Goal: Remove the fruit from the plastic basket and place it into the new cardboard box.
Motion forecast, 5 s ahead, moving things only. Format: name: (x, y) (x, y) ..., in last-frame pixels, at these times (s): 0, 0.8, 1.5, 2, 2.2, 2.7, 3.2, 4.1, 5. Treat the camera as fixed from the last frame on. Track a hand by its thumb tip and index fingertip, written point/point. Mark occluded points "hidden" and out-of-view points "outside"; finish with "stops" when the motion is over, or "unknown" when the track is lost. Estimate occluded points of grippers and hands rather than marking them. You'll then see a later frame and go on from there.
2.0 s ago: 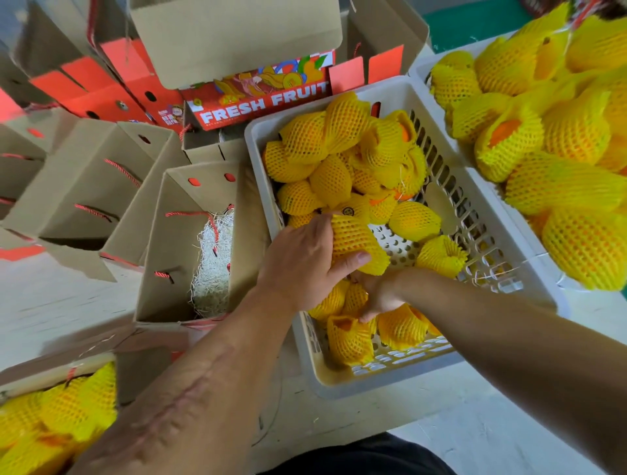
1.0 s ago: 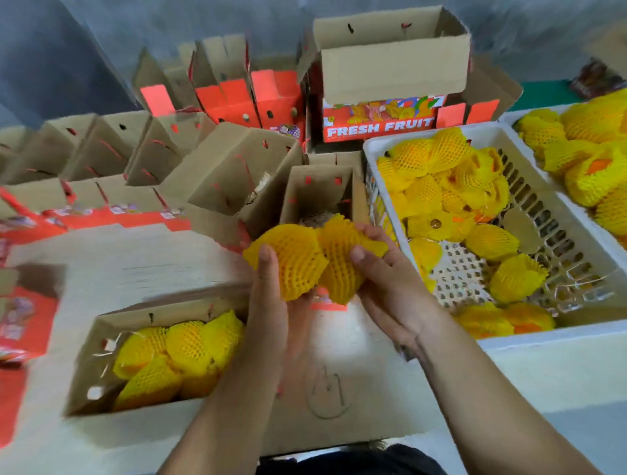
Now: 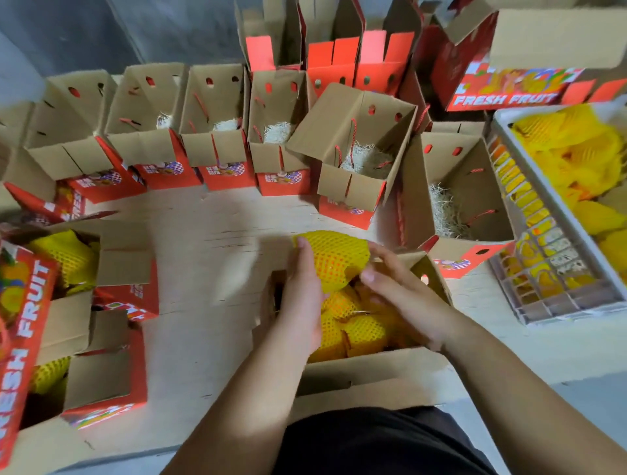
fruit in yellow foam net: (331, 259) (336, 297) (348, 298) (348, 298) (348, 298) (348, 298) (348, 298) hidden hidden
fruit in yellow foam net: (377, 294) (386, 296) (393, 289) (393, 289) (393, 289) (393, 289) (393, 289) hidden hidden
fruit in yellow foam net: (617, 250) (617, 250) (617, 250) (605, 257) (603, 229) (620, 218) outside (346, 252) (341, 296)
fruit in yellow foam net: hidden hidden hidden hidden hidden hidden hidden (386, 267) (369, 303)
left hand: (302, 231)/(304, 238) (359, 336)/(364, 310) (625, 224)/(620, 226) (593, 222)/(572, 226) (617, 240)/(591, 200) outside/(593, 203) outside/(616, 187) (332, 248)/(326, 237) (349, 282)/(336, 275)
right hand: (355, 280)/(352, 253) (410, 320)/(404, 321) outside/(625, 226) (618, 261)/(587, 234) (612, 243)/(599, 212) (559, 210)/(554, 215) (593, 216)/(582, 198) (384, 263)/(400, 226) (373, 291)/(369, 280)

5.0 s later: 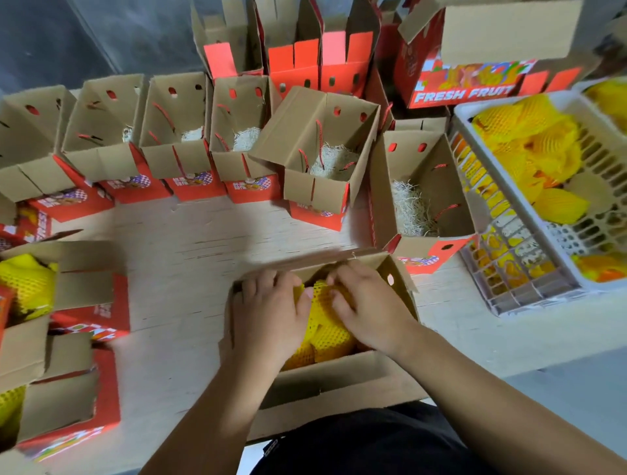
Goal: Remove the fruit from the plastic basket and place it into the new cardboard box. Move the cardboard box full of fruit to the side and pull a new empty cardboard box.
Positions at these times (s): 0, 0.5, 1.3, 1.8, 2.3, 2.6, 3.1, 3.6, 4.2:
fruit in yellow foam net: (299, 304) (329, 304) (329, 304) (329, 304) hidden hidden hidden hidden hidden
fruit in yellow foam net: (328, 309) (362, 296) (362, 296) (362, 296) hidden hidden hidden hidden hidden
fruit in yellow foam net: (560, 206) (560, 206) (558, 208) (568, 223) (367, 293) (145, 239) stops
red cardboard fruit box: (323, 328) (323, 328) (323, 328) (323, 328) (323, 328) (323, 320) (164, 304) (146, 297) (146, 297)
red cardboard fruit box: (419, 194) (419, 194) (419, 194) (419, 194) (419, 194) (419, 194) (419, 194) (419, 194) (415, 207)
left hand: (310, 288)/(299, 281) (540, 222)/(542, 225) (547, 208)/(536, 215) (538, 218)/(533, 212) (307, 290)/(298, 274) (236, 313)/(233, 287) (108, 368)/(77, 375) (211, 298)/(218, 287) (412, 239)/(385, 215)
right hand: (334, 295)/(330, 284) (534, 228)/(530, 213) (556, 218)/(556, 195) (555, 216)/(547, 200) (349, 301)/(364, 290) (371, 316)/(391, 267) (196, 286)/(224, 242) (239, 302)/(228, 294) (440, 264)/(436, 260)

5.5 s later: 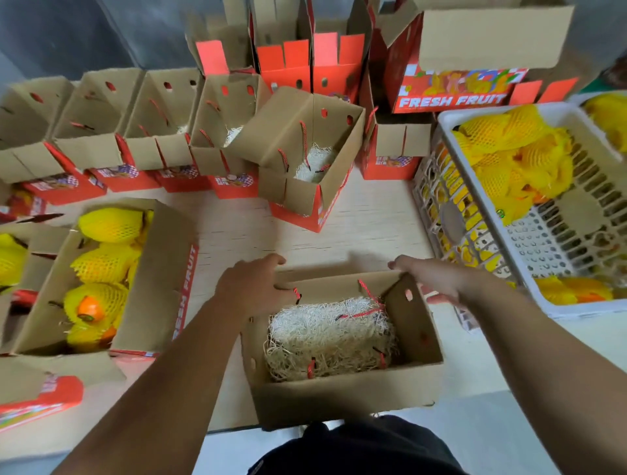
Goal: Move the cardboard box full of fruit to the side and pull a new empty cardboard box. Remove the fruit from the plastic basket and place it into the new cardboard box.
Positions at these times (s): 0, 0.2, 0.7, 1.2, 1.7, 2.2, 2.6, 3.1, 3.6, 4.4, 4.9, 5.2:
red cardboard fruit box: (338, 343) (320, 344) (327, 340) (325, 339) (319, 338) (312, 324) stops
fruit in yellow foam net: (554, 291) (554, 291) (554, 291) (554, 291) (554, 291) (554, 291) (554, 291) (539, 301) (547, 215) (483, 204) (271, 300) (269, 310)
fruit in yellow foam net: (590, 290) (590, 290) (590, 290) (590, 290) (590, 290) (590, 290) (590, 290) (590, 290) (590, 290) (550, 208) (306, 331) (308, 323)
left hand: (298, 295)/(286, 265) (281, 300)/(259, 256) (250, 289)/(247, 292) (245, 289)/(239, 292) (251, 286)/(244, 294) (319, 228)/(315, 213) (558, 226)/(550, 227) (540, 221)/(533, 222) (579, 233)/(550, 190) (506, 203)/(470, 192) (275, 297)/(266, 297) unknown
right hand: (388, 262)/(400, 288) (377, 269)/(373, 274) (379, 270)/(377, 282) (354, 270)/(341, 275) (267, 177)/(270, 161) (431, 195)/(426, 202) (556, 226)/(549, 223) (540, 316)/(523, 294) (552, 199)/(526, 225) (563, 213)/(550, 176) (298, 325)/(292, 321) (283, 307)/(305, 307)

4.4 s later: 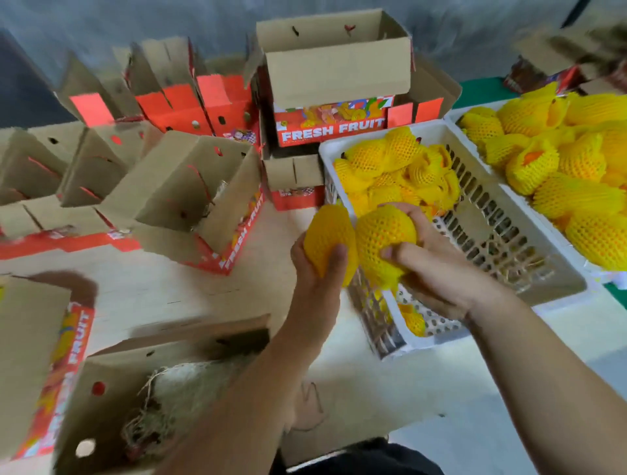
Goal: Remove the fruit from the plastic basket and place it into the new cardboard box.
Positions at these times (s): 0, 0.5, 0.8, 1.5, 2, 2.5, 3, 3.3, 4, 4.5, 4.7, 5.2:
fruit in yellow foam net: (330, 243) (146, 369) (148, 380) (151, 405) stops
fruit in yellow foam net: (384, 243) (165, 407) (194, 388) (200, 383) stops
fruit in yellow foam net: (390, 204) (390, 204) (390, 204) (390, 204) (390, 204) (390, 204) (421, 222) (380, 241) (181, 357) hidden hidden hidden
left hand: (336, 246)/(319, 232) (129, 373)/(135, 369) unknown
right hand: (386, 251)/(379, 211) (146, 405)/(143, 400) (145, 381)/(191, 368) (293, 293)/(285, 278) (407, 245)/(407, 229) (394, 260)/(401, 225) (412, 233)/(417, 218) (376, 222)/(368, 217) (161, 357)/(170, 347) (233, 375)/(232, 349) (234, 352)/(224, 331) (410, 258)/(403, 235)

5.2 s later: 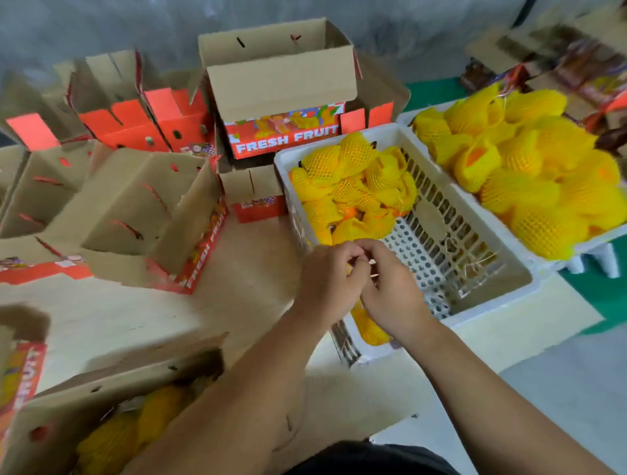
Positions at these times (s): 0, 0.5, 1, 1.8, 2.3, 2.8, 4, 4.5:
fruit in yellow foam net: (353, 232) (347, 237) (373, 233) (371, 230) (277, 264) (68, 437) (115, 437) (115, 437)
left hand: (361, 258)/(364, 261) (345, 258)/(338, 261) (374, 251)/(338, 245) (355, 225)/(347, 214) (254, 265)/(245, 247) (49, 417)/(63, 430) (84, 430)/(116, 408) (122, 414)/(134, 423)
right hand: (359, 268)/(351, 245) (347, 256)/(345, 223) (369, 231)/(360, 219) (375, 234)/(358, 225) (263, 280)/(272, 247) (57, 467)/(70, 411) (202, 409)/(191, 382) (199, 399)/(204, 372)

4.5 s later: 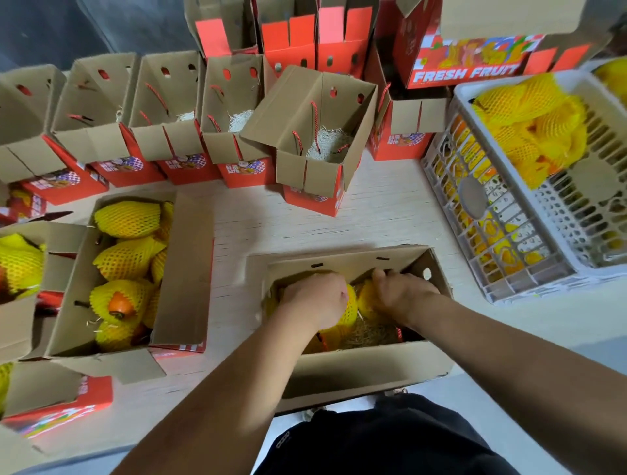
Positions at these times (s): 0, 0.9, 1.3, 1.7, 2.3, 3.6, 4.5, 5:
fruit in yellow foam net: (521, 177) (521, 177) (521, 180) (517, 186) (524, 196) (534, 191) (527, 200) hidden
orange: hidden hidden hidden (556, 170) (564, 164) (578, 177) (567, 175) (620, 145)
yellow foam net sleeve: hidden (559, 152) (559, 152) (559, 152) (559, 152) (561, 151) (581, 191) (569, 176)
left hand: (338, 291)/(340, 301) (534, 184)/(524, 190) (522, 187)/(526, 190) (546, 193)/(516, 167) (545, 203)/(527, 161) (557, 197)/(537, 153) (555, 207)/(523, 170) outside/(581, 144)
right hand: (388, 294)/(383, 276) (543, 175)/(545, 172) (514, 186)/(534, 185) (522, 185)/(527, 185) (542, 172)/(556, 170) (555, 182)/(570, 147) (553, 172)/(557, 171) (579, 174)/(570, 171)

